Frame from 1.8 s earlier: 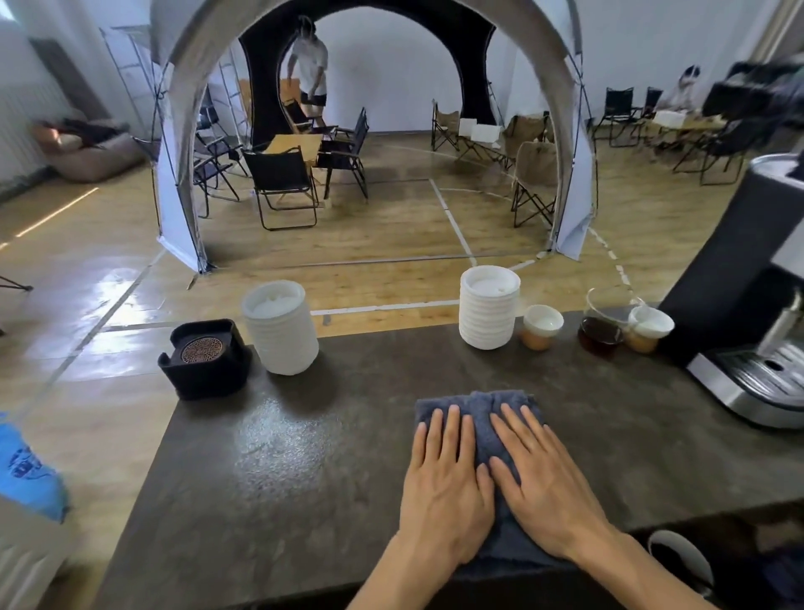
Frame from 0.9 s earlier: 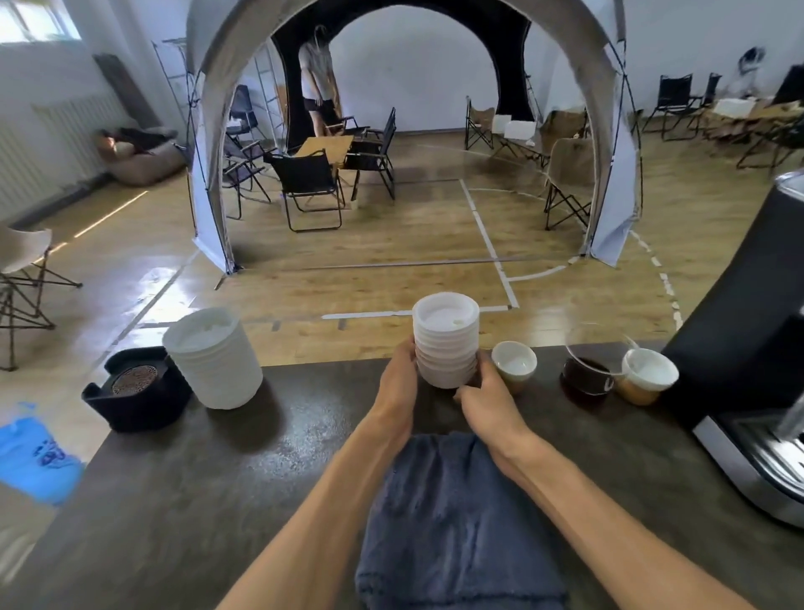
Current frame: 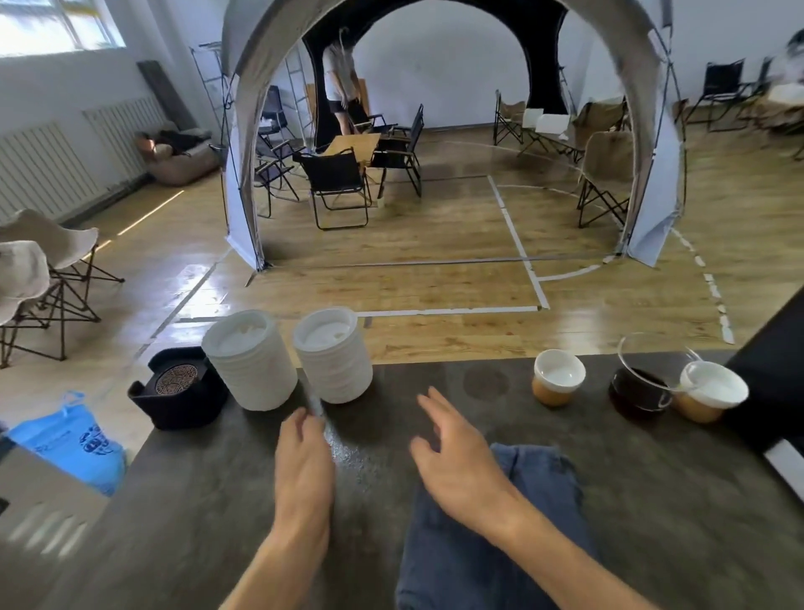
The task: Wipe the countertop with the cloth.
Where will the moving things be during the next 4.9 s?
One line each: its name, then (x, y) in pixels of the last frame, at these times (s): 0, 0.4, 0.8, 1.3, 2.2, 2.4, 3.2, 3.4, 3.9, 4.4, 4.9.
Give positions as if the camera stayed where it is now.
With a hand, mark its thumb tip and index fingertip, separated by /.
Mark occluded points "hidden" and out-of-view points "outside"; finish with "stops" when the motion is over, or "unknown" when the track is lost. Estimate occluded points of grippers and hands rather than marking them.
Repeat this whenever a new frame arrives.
blue-grey cloth: (496, 541) (483, 505) (458, 398) (458, 426) (487, 583) (486, 578) (497, 561) (494, 563) (499, 572) (523, 412) (529, 431)
small white and tan cup: (557, 377) (557, 377) (557, 377) (557, 377) (557, 377) (558, 376) (515, 371) (444, 360) (395, 368) stops
left hand: (327, 418)/(334, 403) (489, 510)/(471, 510) (457, 389)/(446, 352) (458, 428)/(449, 384) outside/(468, 538) outside/(466, 534) (485, 548)/(474, 485) (489, 546)/(478, 482) (488, 548)/(478, 477) (531, 427)/(510, 376) (537, 444)/(516, 399)
right hand: (414, 434)/(416, 385) (511, 507)/(518, 482) (470, 381)/(490, 346) (470, 420)/(489, 380) (560, 410)/(603, 392) (548, 397)/(591, 380) (491, 383)/(518, 367) (424, 381)/(445, 359) (394, 399)/(425, 365) (535, 408)/(547, 378) (550, 439)/(551, 400)

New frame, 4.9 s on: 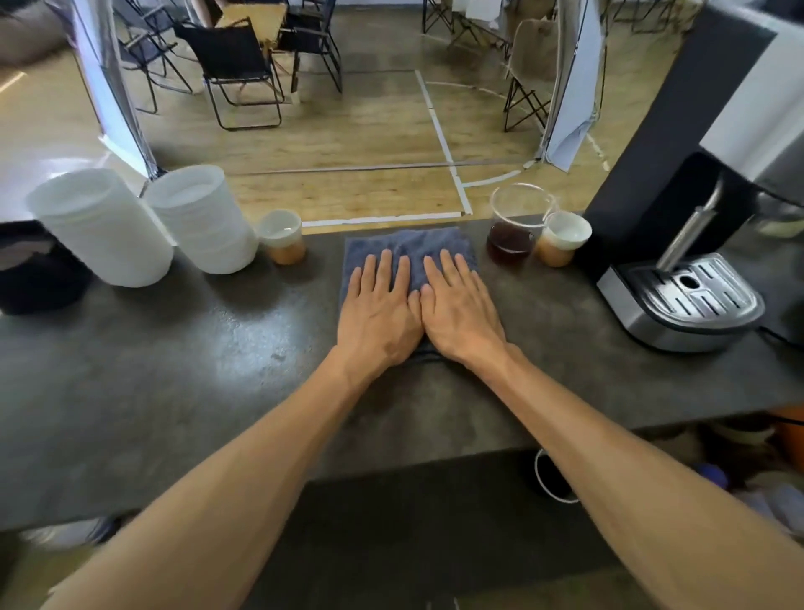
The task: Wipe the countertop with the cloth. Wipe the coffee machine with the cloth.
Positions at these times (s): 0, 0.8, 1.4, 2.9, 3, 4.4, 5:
blue-grey cloth: (412, 283) outside (301, 407) (722, 395) (713, 395) outside outside
left hand: (415, 289)/(401, 255) outside (311, 439)/(300, 382) (684, 443)/(695, 402) (673, 429)/(682, 394) outside outside
right hand: (426, 284)/(432, 254) outside/(4, 412) (316, 433)/(326, 376) (756, 415)/(771, 394) (744, 413)/(757, 392) outside outside

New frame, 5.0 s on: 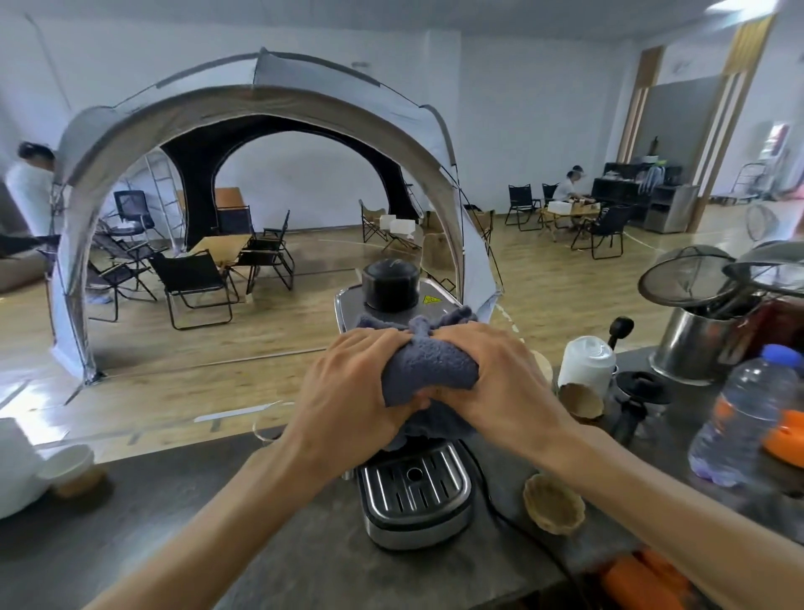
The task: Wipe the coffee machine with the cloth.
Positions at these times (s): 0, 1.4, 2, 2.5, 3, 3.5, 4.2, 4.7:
blue-grey cloth: (425, 374) (457, 400) (385, 350) (465, 315) (461, 358) (366, 368) (244, 411) (373, 333)
left hand: (433, 404)/(416, 345) (406, 385)/(381, 344) (320, 274)/(352, 278) (359, 309)/(361, 293) (357, 301)/(351, 279) (326, 274)/(355, 291) (206, 420)/(285, 354) (387, 348)/(380, 299)
right hand: (416, 386)/(421, 348) (498, 357)/(527, 324) (399, 317)/(433, 312) (435, 284)/(420, 282) (412, 333)/(421, 322) (344, 389)/(358, 340) (251, 337)/(241, 321) (437, 329)/(437, 302)

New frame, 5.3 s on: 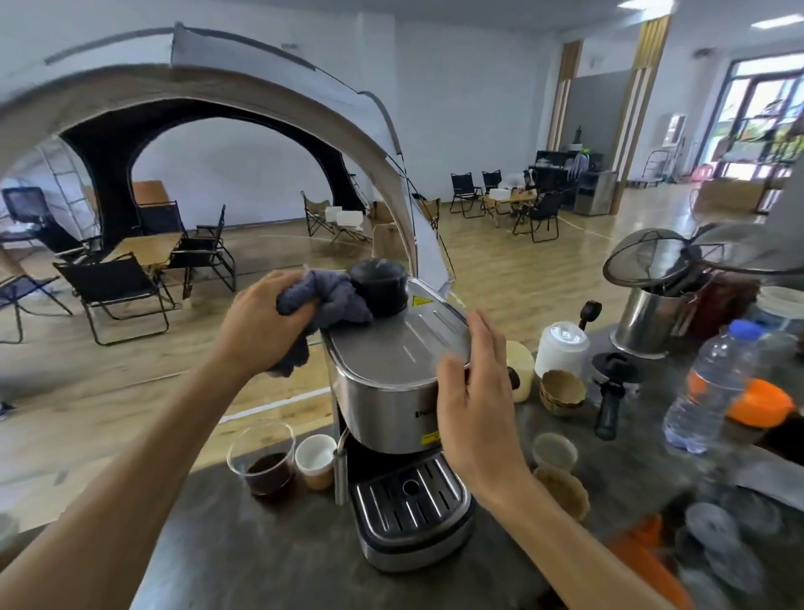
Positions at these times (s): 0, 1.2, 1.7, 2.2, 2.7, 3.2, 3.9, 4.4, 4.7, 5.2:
blue-grey cloth: (314, 308) (353, 315) (399, 257) (406, 235) (397, 256) (389, 263) (317, 335) (275, 324) (289, 331) (295, 358)
left hand: (314, 303)/(321, 283) (399, 328)/(400, 316) (465, 295)/(455, 289) (458, 277)/(448, 264) (464, 285)/(457, 285) (467, 292)/(457, 285) (351, 324)/(342, 330) (343, 302)/(335, 302) (365, 312)/(351, 311) (375, 335)/(370, 341)
right hand: (452, 353)/(474, 305) (441, 350)/(475, 306) (530, 389)/(521, 361) (481, 389)/(477, 354) (467, 408)/(462, 372) (468, 391)/(468, 395) (466, 420)/(475, 419) (460, 410)/(479, 411) (465, 414)/(474, 414) (453, 399)/(456, 406)

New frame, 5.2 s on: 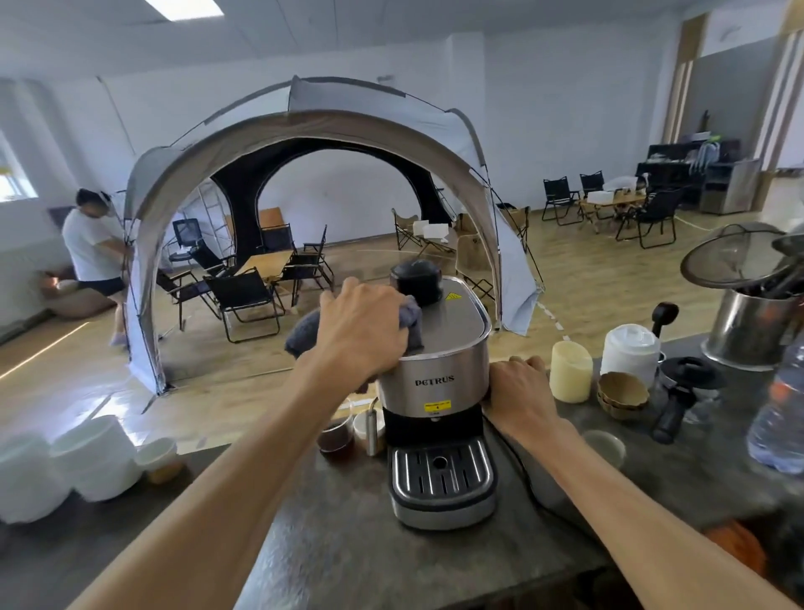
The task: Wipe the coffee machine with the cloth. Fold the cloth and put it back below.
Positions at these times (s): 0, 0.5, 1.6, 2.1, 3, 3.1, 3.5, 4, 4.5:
blue-grey cloth: (345, 330) (418, 350) (329, 442) (230, 560) outside outside outside (76, 526) outside
left hand: (406, 316)/(403, 321) (472, 336)/(478, 335) (309, 429)/(322, 398) (227, 553)/(231, 506) outside/(89, 603) outside outside/(63, 593) (31, 508)/(12, 497) outside
right hand: (489, 383)/(491, 389) (502, 379)/(511, 386) (530, 401)/(535, 352) (254, 573)/(257, 504) (144, 557)/(153, 537) (139, 565)/(147, 529) outside/(120, 583) (133, 477)/(136, 464) outside

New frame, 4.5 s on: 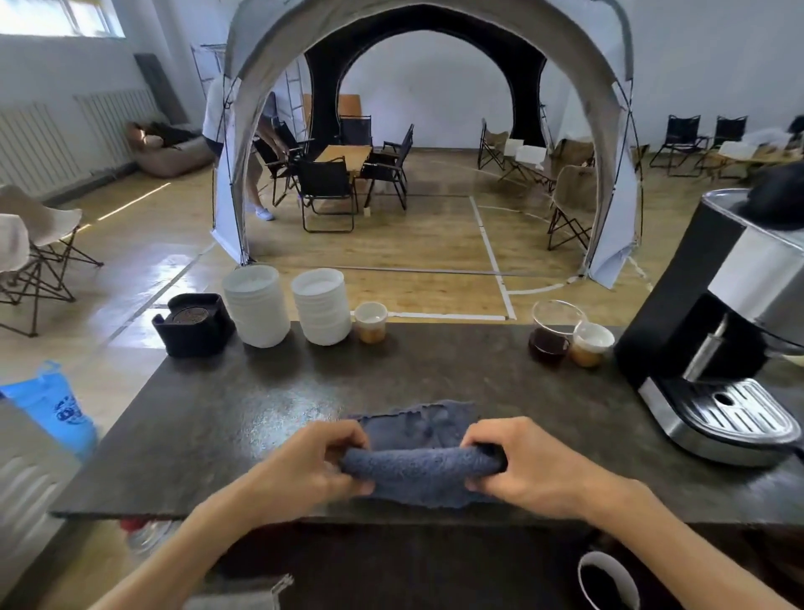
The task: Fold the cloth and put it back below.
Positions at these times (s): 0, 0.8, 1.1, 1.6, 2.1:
blue-grey cloth: (418, 455) (411, 439) (412, 439) (424, 502) (418, 586)
left hand: (372, 488)/(365, 468) (393, 432)/(392, 393) (387, 482)/(391, 413) (362, 565)/(396, 494) outside/(402, 580)
right hand: (471, 485)/(467, 471) (423, 431)/(425, 394) (431, 488)/(431, 409) (470, 566)/(446, 498) outside/(433, 588)

